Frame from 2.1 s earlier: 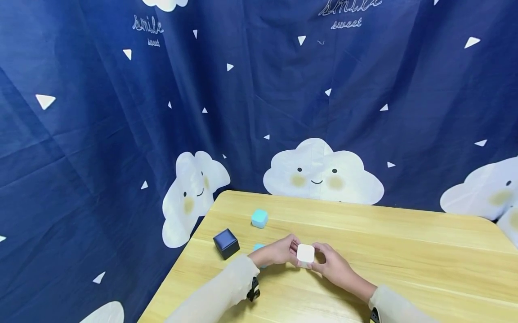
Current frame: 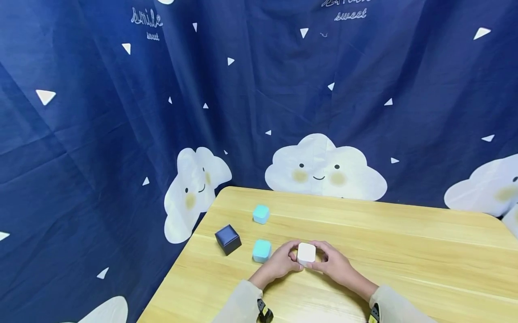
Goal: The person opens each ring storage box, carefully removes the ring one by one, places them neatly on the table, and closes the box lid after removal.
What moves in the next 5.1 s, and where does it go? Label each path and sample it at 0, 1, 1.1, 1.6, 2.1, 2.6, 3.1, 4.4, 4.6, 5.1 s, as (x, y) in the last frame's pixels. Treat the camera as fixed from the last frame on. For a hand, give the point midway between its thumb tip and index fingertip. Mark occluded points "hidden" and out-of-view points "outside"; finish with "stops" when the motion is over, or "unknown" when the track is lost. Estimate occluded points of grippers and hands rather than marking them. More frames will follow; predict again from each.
right hand: (307, 255) (308, 252) (308, 251) (308, 247) (309, 244) (312, 240) (316, 243) (306, 259) stops

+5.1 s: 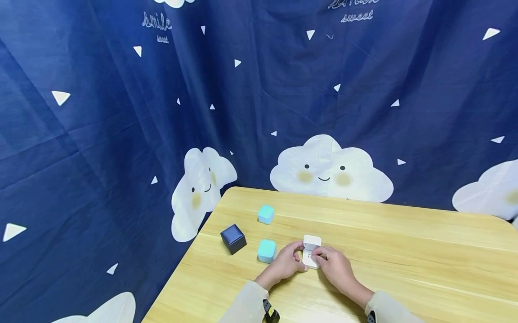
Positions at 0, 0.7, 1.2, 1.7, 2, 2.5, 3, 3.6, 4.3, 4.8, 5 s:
thin metal ring: (311, 257) (311, 256) (311, 256) (312, 258) (310, 264) (309, 271) (307, 283) stops
right hand: (312, 259) (312, 258) (312, 258) (312, 260) (311, 267) (310, 275) (306, 285) (307, 288) (308, 282) (317, 253) (320, 240)

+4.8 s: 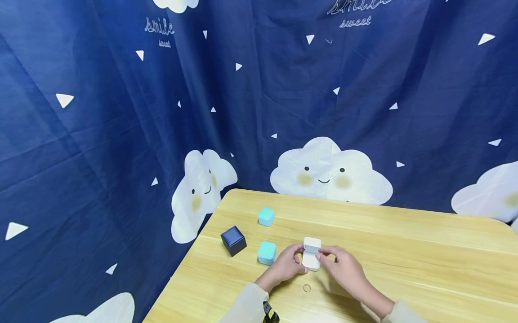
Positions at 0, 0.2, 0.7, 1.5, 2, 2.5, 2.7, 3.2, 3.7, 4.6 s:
left hand: (306, 260) (307, 260) (307, 261) (307, 261) (307, 261) (307, 262) (307, 262) (307, 263) (307, 262) (302, 249)
right hand: (316, 254) (320, 241) (317, 235) (313, 242) (312, 245) (313, 250) (312, 254) (311, 259) (310, 258) (309, 247)

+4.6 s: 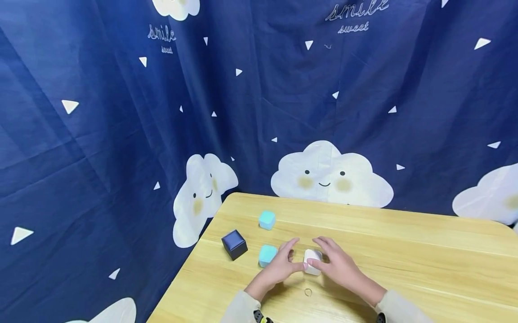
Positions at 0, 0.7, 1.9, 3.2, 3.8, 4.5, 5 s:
dark blue ring box: (235, 245) (235, 245) (235, 245) (234, 243) (235, 243) (242, 240) (248, 238)
left hand: (303, 252) (281, 236) (233, 234) (227, 241) (228, 240) (235, 239) (242, 235)
right hand: (310, 250) (293, 236) (255, 234) (238, 236) (238, 237) (243, 236) (250, 234)

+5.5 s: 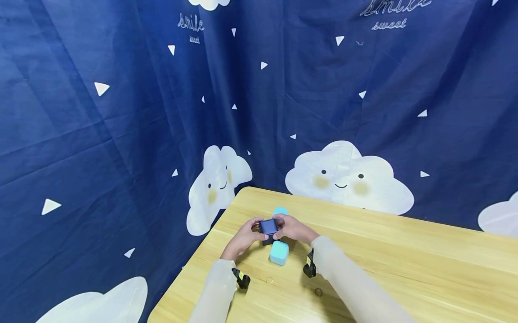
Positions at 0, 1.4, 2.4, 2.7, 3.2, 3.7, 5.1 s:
dark blue ring box: (269, 231) (294, 227) (310, 228) (314, 229) (323, 232) (332, 236) (358, 248)
left hand: (264, 229) (290, 225) (306, 226) (311, 227) (321, 230) (329, 234) (356, 247)
right hand: (271, 228) (298, 226) (314, 227) (318, 228) (329, 231) (338, 236) (365, 248)

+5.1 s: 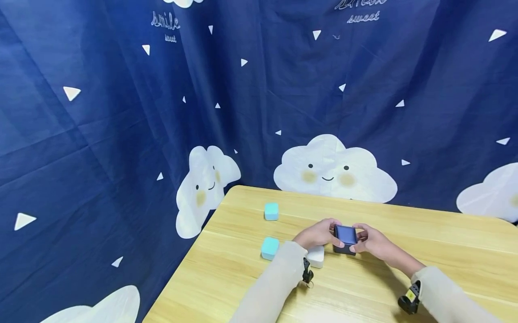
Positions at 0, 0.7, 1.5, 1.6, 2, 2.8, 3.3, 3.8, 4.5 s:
dark blue ring box: (345, 239) (362, 248) (368, 256) (369, 257) (372, 262) stops
left hand: (343, 238) (361, 246) (366, 254) (366, 256) (368, 260) (367, 262) (363, 265) stops
right hand: (351, 239) (371, 247) (377, 255) (378, 257) (381, 263) stops

